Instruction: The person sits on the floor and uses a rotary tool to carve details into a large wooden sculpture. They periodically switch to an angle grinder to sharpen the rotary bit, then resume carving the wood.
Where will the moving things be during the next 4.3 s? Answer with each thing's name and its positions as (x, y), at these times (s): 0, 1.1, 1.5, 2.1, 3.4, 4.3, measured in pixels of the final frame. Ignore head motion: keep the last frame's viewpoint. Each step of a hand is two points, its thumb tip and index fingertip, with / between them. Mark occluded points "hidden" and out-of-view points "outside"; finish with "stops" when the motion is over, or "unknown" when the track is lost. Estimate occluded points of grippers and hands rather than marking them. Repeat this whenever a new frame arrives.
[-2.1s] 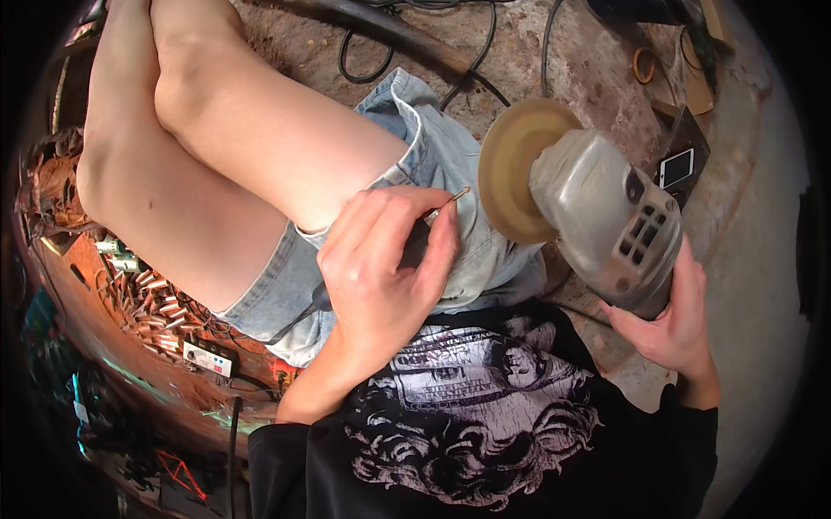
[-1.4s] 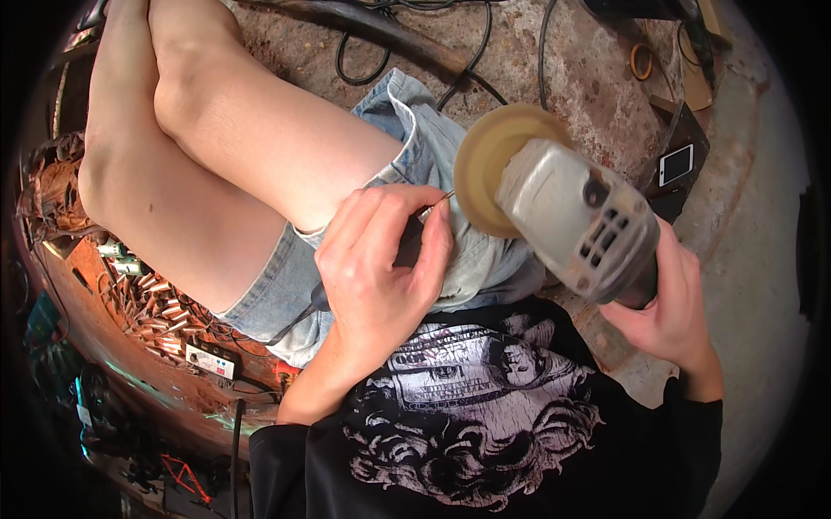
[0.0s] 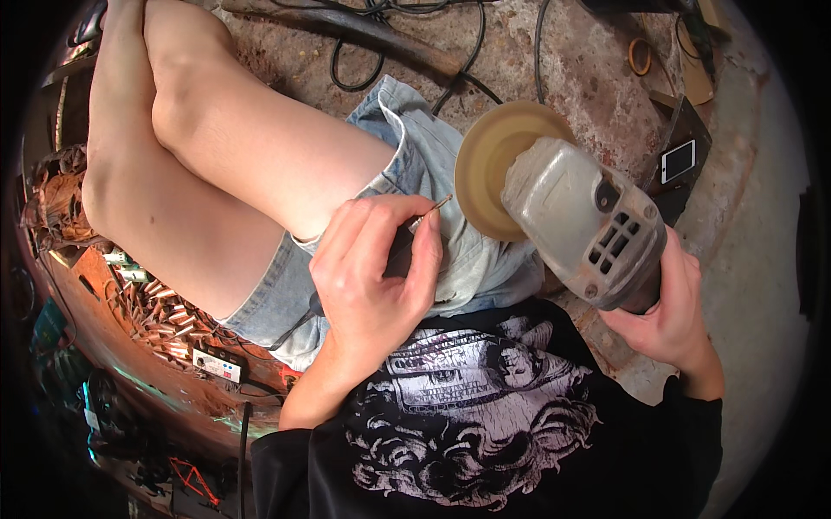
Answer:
teal angle grinder with yellow disc: (597, 240) (587, 247) (583, 246) (582, 249) (592, 234) (601, 233)
right hand: (607, 302)/(626, 210) (600, 298)/(621, 208) (589, 301)/(583, 220) (598, 294)/(620, 206) (606, 297)/(630, 205) (598, 307)/(614, 207)

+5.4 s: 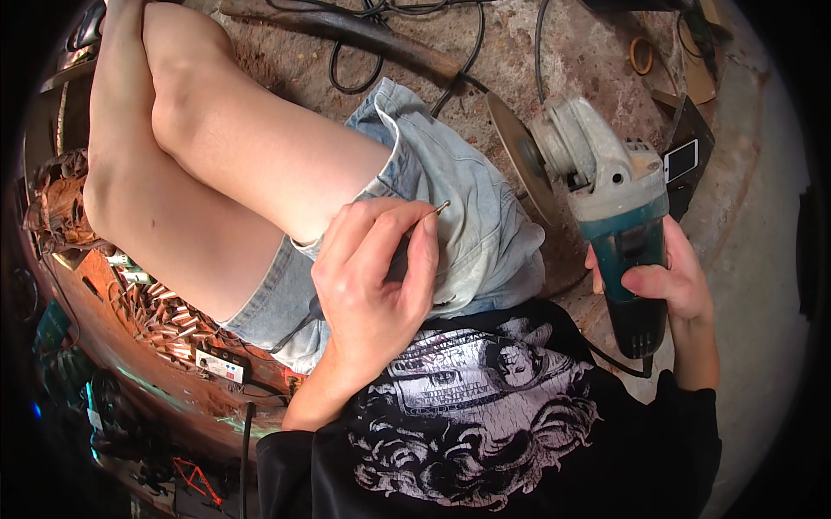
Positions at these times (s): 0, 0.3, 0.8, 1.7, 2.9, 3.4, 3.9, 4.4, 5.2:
teal angle grinder with yellow disc: (619, 221) (617, 214) (602, 220) (581, 243) (581, 240) (610, 203) (605, 204) (633, 215) (587, 131)
black rotary carving handpiece: (397, 259) (394, 250) (392, 245) (395, 246) (395, 252) (397, 251) (379, 244) (378, 284) (300, 316)
left hand: (423, 222)/(425, 216) (422, 217)/(421, 208) (422, 211)/(411, 207) (421, 213)/(416, 207) (424, 218)/(416, 212) (427, 216)/(425, 209) (412, 213)/(407, 195) (604, 312)/(591, 250) (386, 250)/(361, 224)
right hand: (622, 285)/(602, 195) (614, 276)/(608, 180) (606, 294)/(626, 192) (600, 297)/(623, 200) (597, 294)/(568, 209) (661, 198)/(569, 198) (623, 229)/(564, 211) (647, 272)/(587, 195) (568, 137)/(585, 117)

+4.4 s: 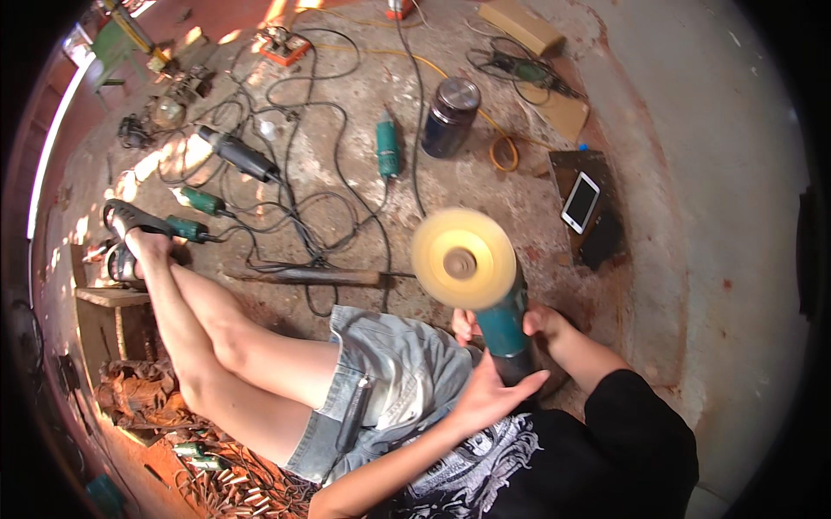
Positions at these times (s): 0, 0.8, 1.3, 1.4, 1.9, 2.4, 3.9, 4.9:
teal angle grinder with yellow disc: (493, 309) (505, 247) (499, 236) (495, 235) (502, 240) (502, 240) hidden hidden
black rotary carving handpiece: (353, 414) (323, 442) (306, 457) (276, 490) outside hidden (279, 506) (147, 482)
left hand: (539, 374)/(513, 340) (373, 404)/(350, 393) (291, 443)/(295, 427) (246, 480)/(254, 461) unknown
right hand: (524, 334)/(463, 317) (495, 262)/(502, 236) (494, 248)/(497, 224) (494, 248)/(498, 223) (420, 280)/(412, 277) (363, 294)/(349, 293) (167, 360)/(161, 356) (144, 481)/(131, 462)

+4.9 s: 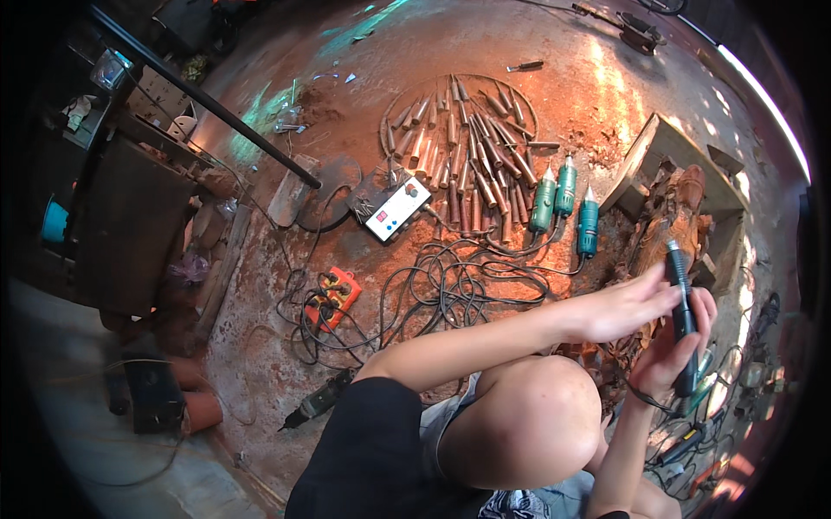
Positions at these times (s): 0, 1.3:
black rotary carving handpiece: (682, 315) (748, 356)
left hand: (677, 306)/(681, 322) (442, 183)/(438, 175)
right hand: (692, 341)/(695, 288) (766, 378)/(763, 332)

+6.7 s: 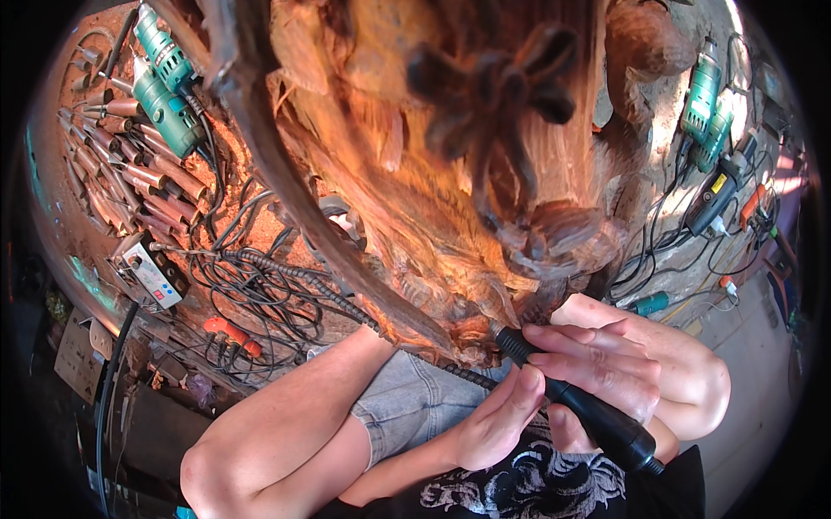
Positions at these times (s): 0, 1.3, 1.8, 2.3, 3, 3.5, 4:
right hand: (550, 395)/(554, 350) (545, 406)/(543, 350) (557, 402)/(558, 353) (555, 410)/(536, 363) (536, 402)/(535, 349) (533, 395)/(554, 329) (547, 398)/(563, 342)

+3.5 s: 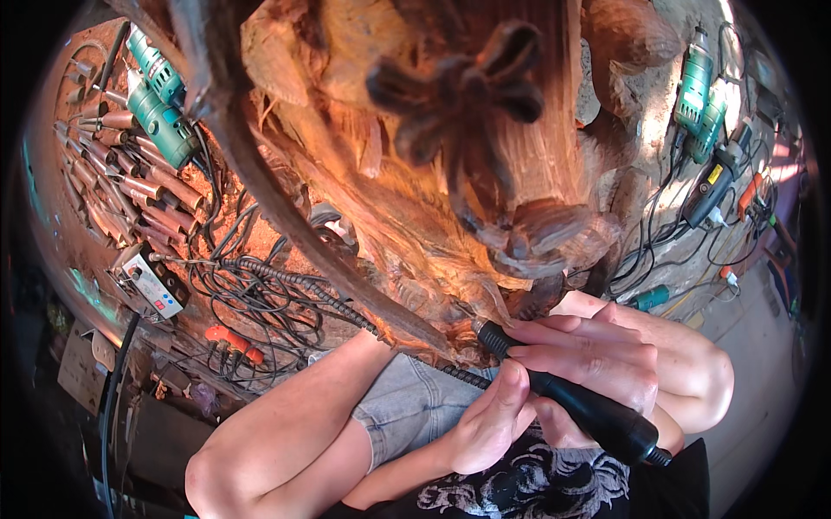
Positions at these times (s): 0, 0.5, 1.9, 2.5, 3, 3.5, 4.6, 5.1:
black rotary carving handpiece: (571, 396) (574, 404) (563, 406) (572, 389) (570, 396) (572, 401) (589, 394) (582, 397)
right hand: (525, 396)/(545, 328) (540, 399)/(555, 341) (518, 409)/(547, 351) (523, 374)/(525, 332) (519, 387)/(516, 349) (523, 388)/(516, 353) (554, 395)/(566, 334) (555, 399)/(556, 354)

